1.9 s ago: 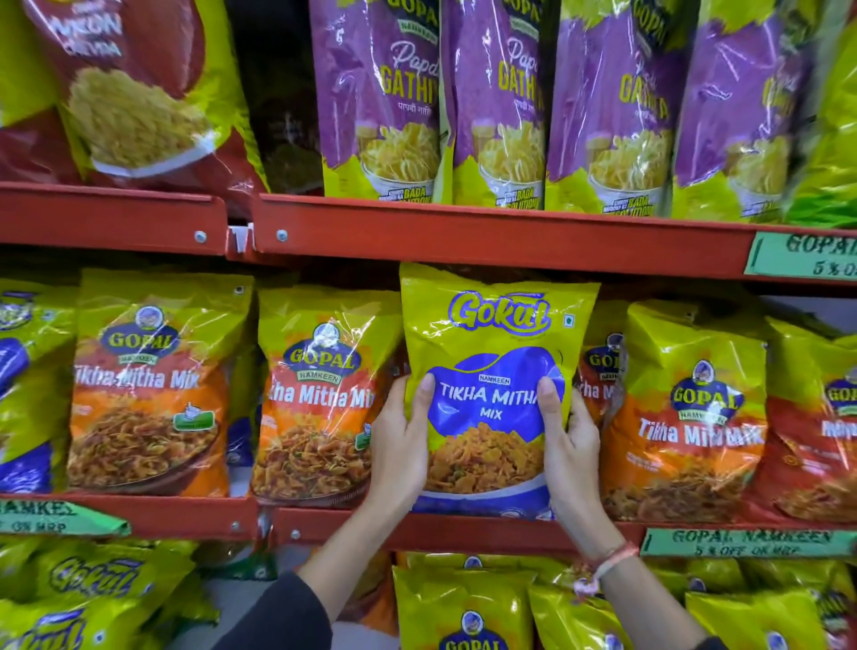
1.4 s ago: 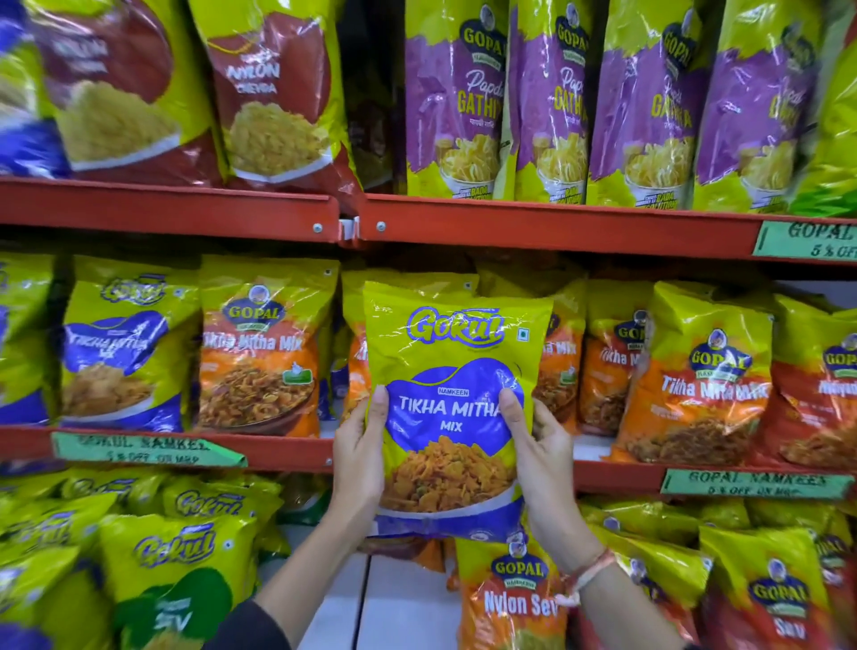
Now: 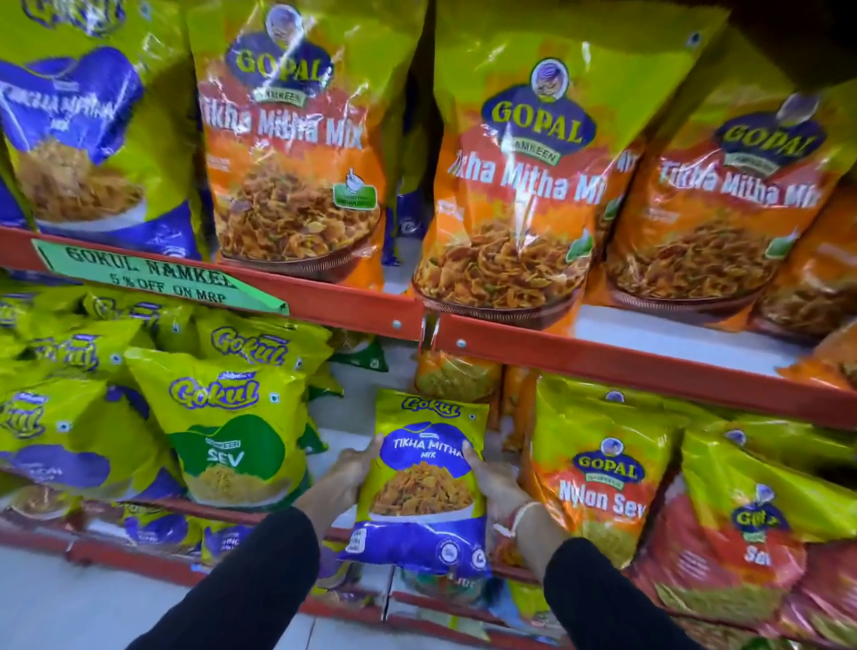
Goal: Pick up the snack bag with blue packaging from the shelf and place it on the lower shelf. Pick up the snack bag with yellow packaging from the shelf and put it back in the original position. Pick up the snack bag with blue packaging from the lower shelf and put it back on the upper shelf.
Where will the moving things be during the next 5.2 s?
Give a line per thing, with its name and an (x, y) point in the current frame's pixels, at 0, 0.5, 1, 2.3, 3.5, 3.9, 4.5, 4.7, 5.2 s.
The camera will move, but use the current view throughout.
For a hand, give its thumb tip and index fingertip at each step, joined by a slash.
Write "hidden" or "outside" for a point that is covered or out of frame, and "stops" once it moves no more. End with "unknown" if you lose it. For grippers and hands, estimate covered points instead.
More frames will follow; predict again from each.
yellow and orange Gopal Tikha Mitha Mix bag: (295, 137) (295, 137) (295, 137) (301, 95) (776, 221) (742, 223) (749, 218) stops
left hand: (382, 436)/(378, 462) (364, 424)/(365, 434) (201, 165)/(211, 154) (165, 133)/(211, 109) (741, 253)/(736, 216) (728, 245)/(706, 217) (568, 352)/(579, 341) (446, 412)/(463, 410) (384, 448)/(384, 472)
right hand: (458, 435)/(464, 466) (432, 418)/(444, 428) (356, 193)/(410, 159) (321, 184)/(362, 154) outside/(826, 244) (821, 271)/(793, 255) (650, 363)/(664, 349) (509, 444)/(505, 434) (452, 449)/(455, 486)

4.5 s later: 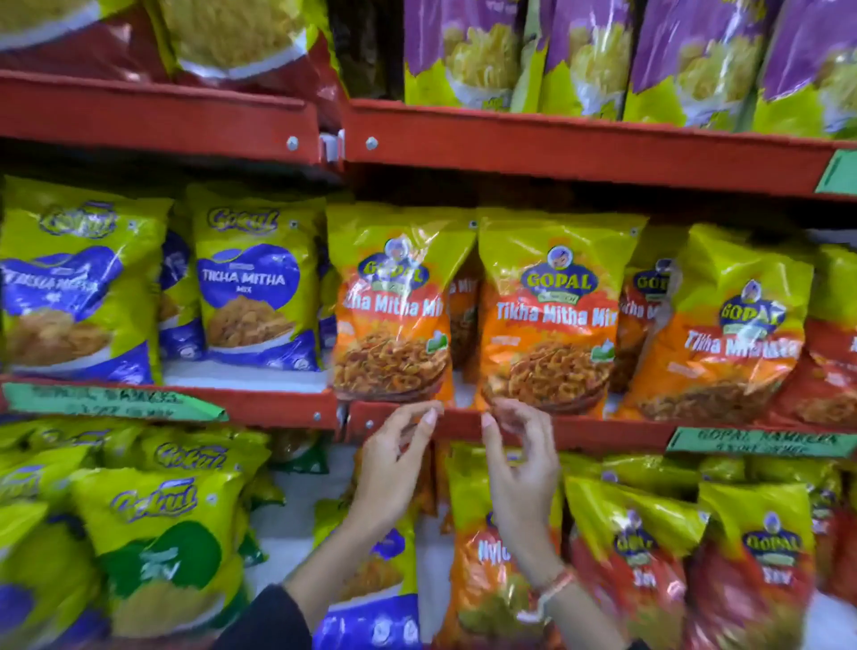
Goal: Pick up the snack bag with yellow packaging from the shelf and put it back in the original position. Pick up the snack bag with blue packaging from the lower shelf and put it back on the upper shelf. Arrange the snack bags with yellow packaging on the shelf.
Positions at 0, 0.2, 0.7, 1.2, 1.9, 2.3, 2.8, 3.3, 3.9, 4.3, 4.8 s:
blue and yellow Gokul Tikha Mitha Mix bag: (371, 574) (371, 574) (358, 578) (350, 580) (277, 598) (227, 439) (226, 296) (233, 297) (231, 295) (235, 300) (194, 302)
left hand: (433, 418)/(444, 410) (360, 487)/(374, 483) (320, 547)/(321, 574) (296, 552)/(306, 574) (192, 564)/(190, 604) (119, 415)/(163, 421) (132, 270)/(173, 301) (157, 286)/(192, 312) (131, 197)/(138, 181) (147, 194)/(154, 185) (67, 196)/(60, 182)
right hand: (490, 419)/(495, 407) (414, 508)/(410, 498) (386, 539)/(393, 579) (358, 551)/(368, 574) (310, 593)/(315, 584) (265, 444)/(275, 426) (255, 308)/(273, 291) (257, 304)/(270, 289) (331, 211)/(333, 200) (309, 208)/(316, 191) (292, 211)/(295, 186)

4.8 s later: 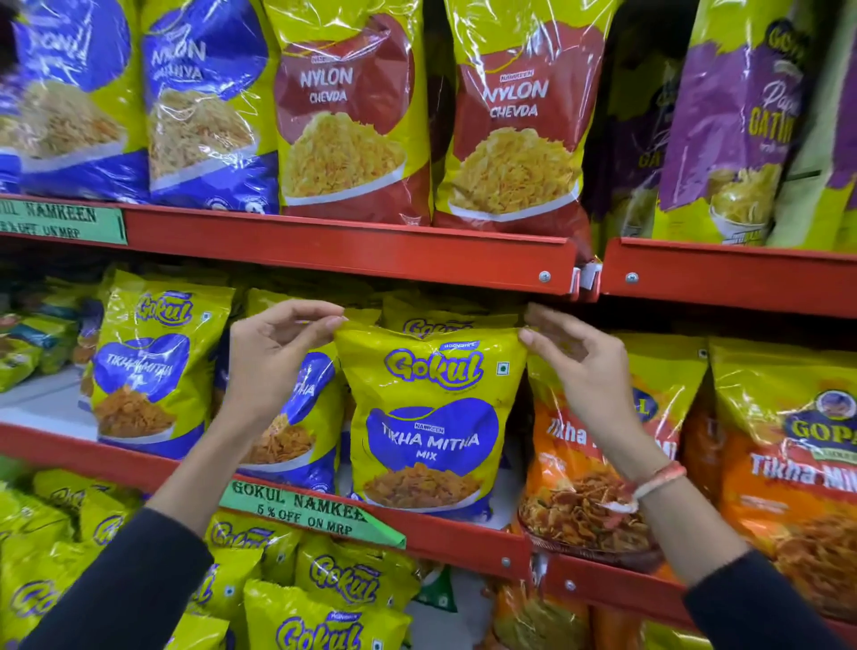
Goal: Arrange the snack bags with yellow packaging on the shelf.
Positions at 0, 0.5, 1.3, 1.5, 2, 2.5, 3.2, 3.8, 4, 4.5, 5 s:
yellow and orange Gopal Tikha Mitha Mix bag: (605, 449) (605, 449) (605, 449) (605, 449) (605, 449) (605, 449) (605, 449) (607, 446) (625, 458) (657, 478) (665, 471)
left hand: (340, 320)/(345, 311) (335, 328)/(338, 325) (393, 474)/(338, 411) (388, 465)/(351, 410) (389, 417)/(377, 427) (490, 413)/(483, 404) (546, 347)/(547, 335) (554, 338)/(539, 333) (560, 350)/(552, 344) (570, 343)/(566, 340) (576, 324)/(566, 327)
right hand: (521, 337)/(524, 311) (528, 348)/(522, 343) (433, 498)/(479, 432) (428, 489)/(461, 452) (445, 423)/(459, 434) (534, 422)/(544, 404) (740, 360)/(738, 342) (706, 337)/(692, 335) (731, 350)/(719, 347) (783, 363)/(767, 353) (788, 351)/(779, 352)

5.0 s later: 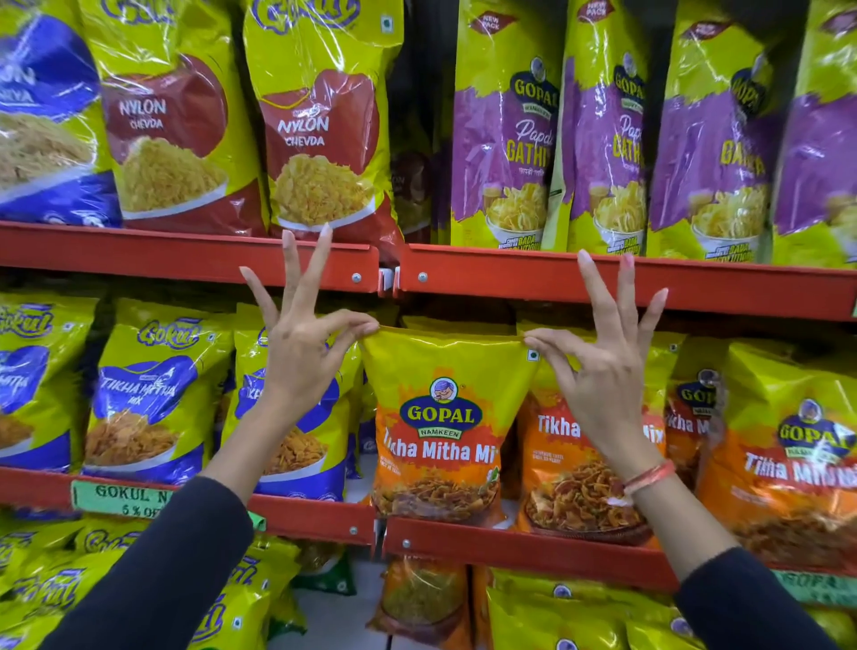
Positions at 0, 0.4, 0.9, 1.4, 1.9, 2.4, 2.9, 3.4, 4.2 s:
yellow and orange Gopal Tikha Mitha Mix bag: (589, 436) (589, 436) (589, 436) (589, 436) (589, 436) (599, 439) (628, 445) (650, 444) (621, 430)
left hand: (375, 317)/(374, 319) (420, 418)/(400, 362) (419, 409)/(406, 363) (474, 386)/(466, 341) (523, 340)/(523, 328) (534, 340)/(532, 329) (546, 327)/(543, 330) (578, 378)/(555, 324) (601, 460)/(586, 400)
right hand: (533, 330)/(534, 332) (474, 400)/(518, 344) (449, 422)/(475, 377) (585, 371)/(612, 329) (706, 342)/(705, 337) (713, 359)/(711, 353) (735, 344)/(725, 347) (723, 376)/(778, 328) (612, 457)/(637, 404)

